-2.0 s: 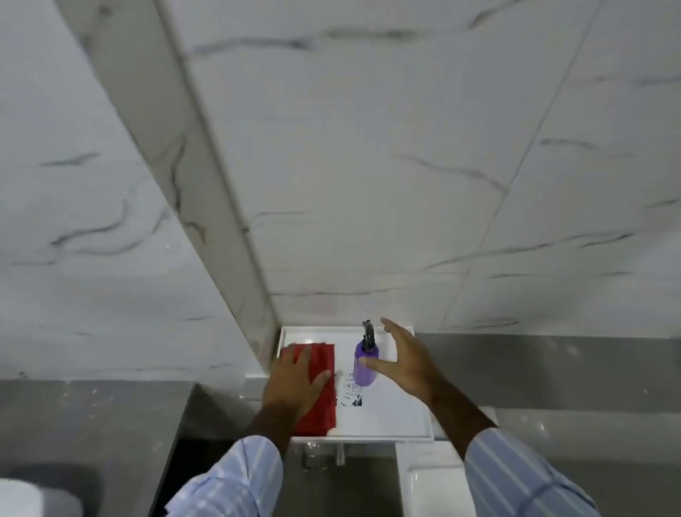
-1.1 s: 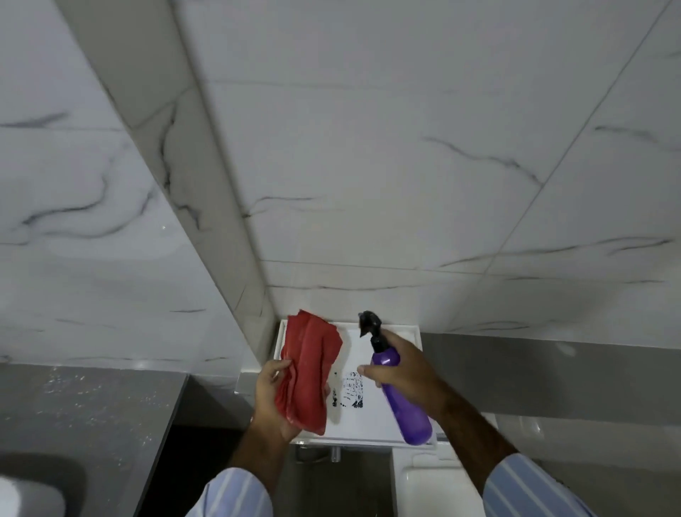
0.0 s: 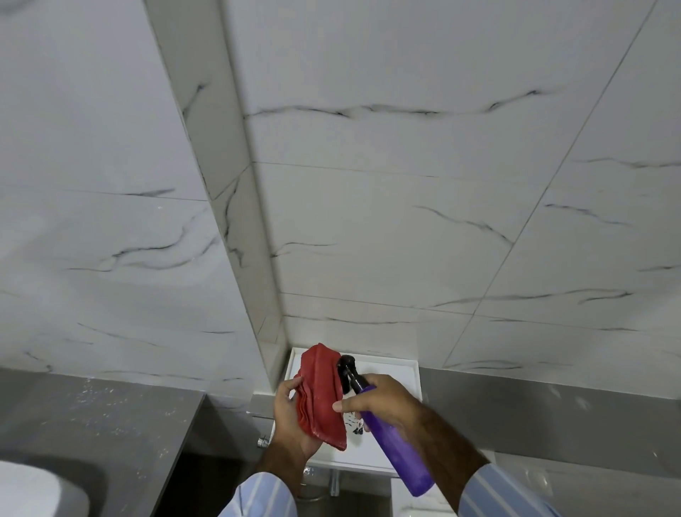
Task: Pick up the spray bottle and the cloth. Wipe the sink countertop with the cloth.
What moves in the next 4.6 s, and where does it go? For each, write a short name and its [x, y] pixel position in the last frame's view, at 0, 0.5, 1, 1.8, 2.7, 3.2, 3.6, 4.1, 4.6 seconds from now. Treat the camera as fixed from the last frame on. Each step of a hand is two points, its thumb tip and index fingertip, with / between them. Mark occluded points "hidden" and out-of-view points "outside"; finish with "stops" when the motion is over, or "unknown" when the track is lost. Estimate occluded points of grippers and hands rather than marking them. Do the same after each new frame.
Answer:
red cloth: [320, 395] [305, 403] [290, 424] [100, 444] [49, 402] [50, 423] [67, 397] [73, 404] [146, 414]
purple spray bottle: [387, 432] [372, 380] [372, 377] hidden hidden hidden hidden hidden hidden
left hand: [310, 378]/[333, 377] [296, 388]/[317, 383] [284, 407]/[303, 404] [59, 475]/[83, 448] outside outside outside outside outside
right hand: [333, 414]/[346, 401] [358, 373]/[359, 367] [380, 374]/[404, 371] [125, 406]/[126, 393] [59, 431]/[57, 399] [21, 451]/[11, 431] [38, 411]/[41, 387] [46, 419]/[45, 395] [122, 426]/[131, 399]

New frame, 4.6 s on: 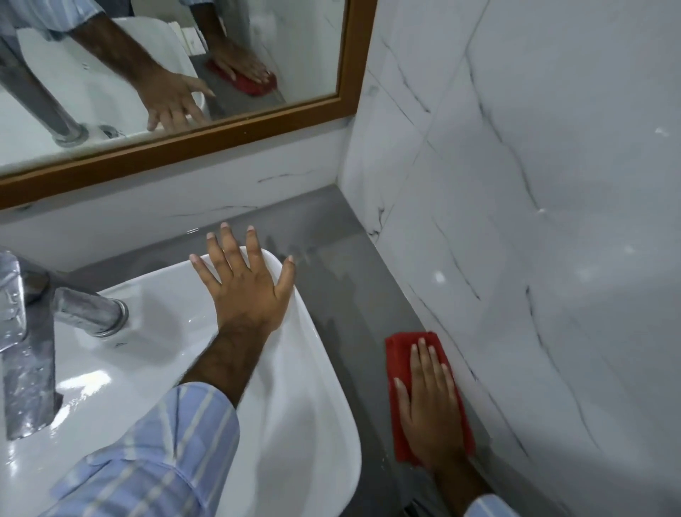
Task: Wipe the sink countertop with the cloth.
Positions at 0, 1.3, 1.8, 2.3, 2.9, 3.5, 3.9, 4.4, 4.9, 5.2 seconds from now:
red cloth: [426, 397] [415, 461] [391, 420] [410, 454] outside outside outside outside outside outside
left hand: [288, 258]/[246, 230] [292, 270]/[248, 236] outside/[197, 453] outside outside outside outside outside unknown
right hand: [398, 381]/[416, 352] [389, 459]/[397, 415] [351, 407]/[373, 369] [385, 442]/[411, 406] outside/[346, 486] outside outside outside outside outside

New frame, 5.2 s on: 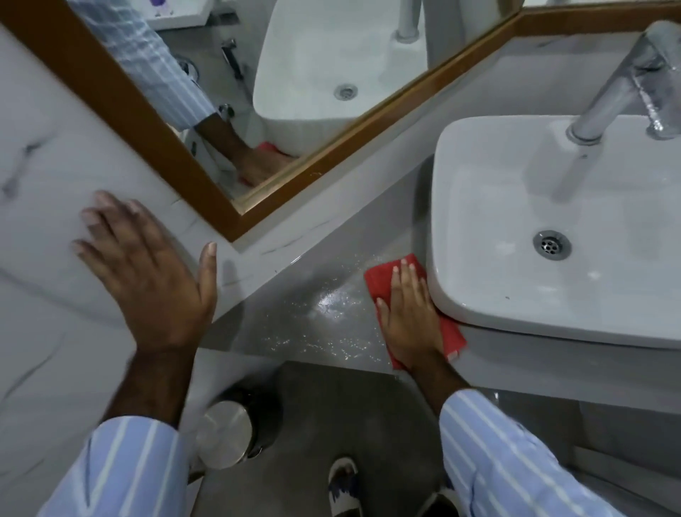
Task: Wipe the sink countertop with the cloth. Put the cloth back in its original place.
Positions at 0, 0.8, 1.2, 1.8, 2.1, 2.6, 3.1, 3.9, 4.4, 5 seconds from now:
red cloth: [413, 311] [356, 318] [301, 317] [256, 341] [343, 342] [308, 332] [344, 345] [400, 370] outside outside
left hand: [208, 242]/[126, 205] [184, 254]/[119, 214] [175, 259]/[98, 224] [175, 261]/[101, 226] [173, 263]/[97, 225] [180, 264]/[104, 227] [181, 277]/[114, 238] [368, 360]/[362, 355] outside outside
right hand: [385, 299]/[404, 272] [326, 322]/[326, 287] [271, 314]/[282, 282] [221, 355]/[226, 317] [310, 344]/[326, 308] [276, 330]/[294, 297] [317, 353]/[315, 317] [434, 377]/[446, 380] outside outside

